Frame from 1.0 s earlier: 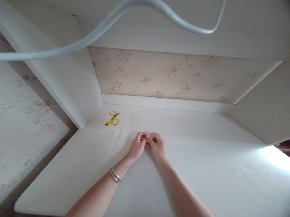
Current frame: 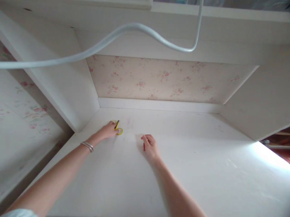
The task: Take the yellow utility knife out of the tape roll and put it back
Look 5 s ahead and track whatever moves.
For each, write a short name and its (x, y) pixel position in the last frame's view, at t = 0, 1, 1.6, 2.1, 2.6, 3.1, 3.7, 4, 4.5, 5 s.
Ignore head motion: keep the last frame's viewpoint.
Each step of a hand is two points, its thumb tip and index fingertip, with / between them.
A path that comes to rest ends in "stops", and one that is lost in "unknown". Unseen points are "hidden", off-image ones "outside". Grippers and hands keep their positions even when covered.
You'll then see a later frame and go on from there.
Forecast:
yellow utility knife: (121, 127) (145, 148) (145, 148) (145, 148) (146, 147) stops
small yellow tape roll: (119, 123) (139, 141) (143, 140) (149, 142) (151, 142) (152, 144) (153, 146) (153, 146) (153, 146) (158, 144)
small yellow tape roll: (123, 131) (153, 145) (151, 144) (151, 147) (151, 146) (152, 147) (153, 149) (152, 150) (153, 150) (157, 148)
right hand: (145, 136)/(141, 140) (154, 150)/(152, 143) (154, 150)/(151, 143) (153, 149)/(150, 143) (154, 147)/(152, 143) (155, 150)/(152, 145) (153, 152)/(152, 144) (152, 152)/(152, 142) (152, 152)/(152, 142) (157, 148)/(157, 139)

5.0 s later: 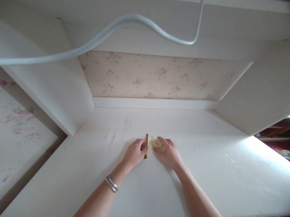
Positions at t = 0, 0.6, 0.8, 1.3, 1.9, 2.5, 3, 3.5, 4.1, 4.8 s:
yellow utility knife: (147, 146) (147, 144) (149, 144) (183, 144) (185, 149) (186, 151) stops
small yellow tape roll: (157, 143) (197, 148) stops
small yellow tape roll: (157, 147) (196, 150) stops
left hand: (147, 146)/(147, 144) (150, 149)/(145, 153) (151, 150)/(147, 153) (190, 153)/(183, 152) (159, 148)/(154, 160) (140, 138)/(144, 146) (140, 138)/(144, 147) (140, 139)/(144, 147) (140, 138)/(143, 149) (140, 139)/(142, 150)
right hand: (156, 148)/(157, 138) (196, 150)/(199, 142) (195, 151)/(198, 142) (208, 146)/(209, 144) (187, 155)/(198, 170) (137, 139)/(134, 149) (137, 140)/(136, 151) stops

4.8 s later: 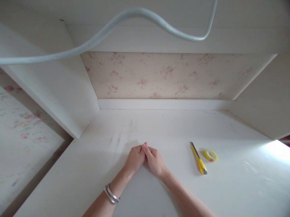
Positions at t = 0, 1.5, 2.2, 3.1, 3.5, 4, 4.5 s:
left hand: (147, 143)/(149, 155) (147, 143)/(149, 156) (147, 143)/(149, 155) (147, 143)/(149, 157) (147, 143)/(149, 156) (150, 147)/(151, 159) (223, 194)/(212, 173)
right hand: (144, 145)/(144, 157) (144, 145)/(144, 157) (144, 145)/(143, 157) (144, 146)/(145, 157) (144, 146)/(145, 157) (150, 152)/(152, 166) (226, 172)/(225, 183)

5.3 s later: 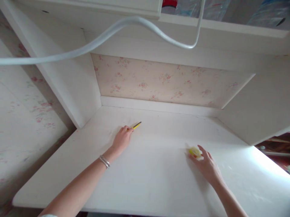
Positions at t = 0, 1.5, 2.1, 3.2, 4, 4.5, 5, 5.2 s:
yellow utility knife: (134, 128) (114, 117) stops
small yellow tape roll: (196, 151) (114, 122) (118, 120) (115, 113) stops
small yellow tape roll: (195, 154) (116, 121) stops
left hand: (131, 133)/(134, 132) (115, 125)/(116, 124) (116, 125)/(119, 119) (130, 126)/(132, 123) (143, 141)/(147, 143) stops
right hand: (191, 154)/(198, 146) (130, 154)/(130, 144) (131, 153)/(130, 143) (131, 147)/(130, 150) (139, 140)/(134, 154) stops

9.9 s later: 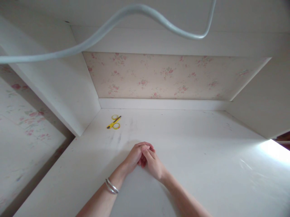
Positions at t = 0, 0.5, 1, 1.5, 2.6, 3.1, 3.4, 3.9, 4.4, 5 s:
yellow utility knife: (114, 122) (114, 122) (114, 122) (114, 122) (145, 142) (150, 152) stops
small yellow tape roll: (115, 117) (115, 117) (115, 117) (115, 117) (139, 140) (144, 142) (143, 145) (152, 146) (153, 146) (157, 145)
small yellow tape roll: (116, 125) (116, 125) (116, 125) (116, 125) hidden (158, 150) (156, 146) stops
left hand: (149, 148)/(155, 148) (149, 148)/(154, 148) (149, 148)/(155, 148) (139, 136)/(142, 135) (147, 147)/(146, 143) (144, 148)/(145, 142) (145, 149)/(143, 145) (151, 149)/(152, 145) (155, 151)/(153, 142) (149, 147)/(149, 144)
right hand: (144, 147)/(140, 162) (144, 147)/(140, 162) (144, 146)/(140, 162) (141, 149)/(138, 158) (150, 149)/(148, 154) (157, 155)/(156, 148) (157, 154)/(155, 145) (161, 152)/(156, 146) (160, 152)/(155, 145) (158, 149)/(156, 145)

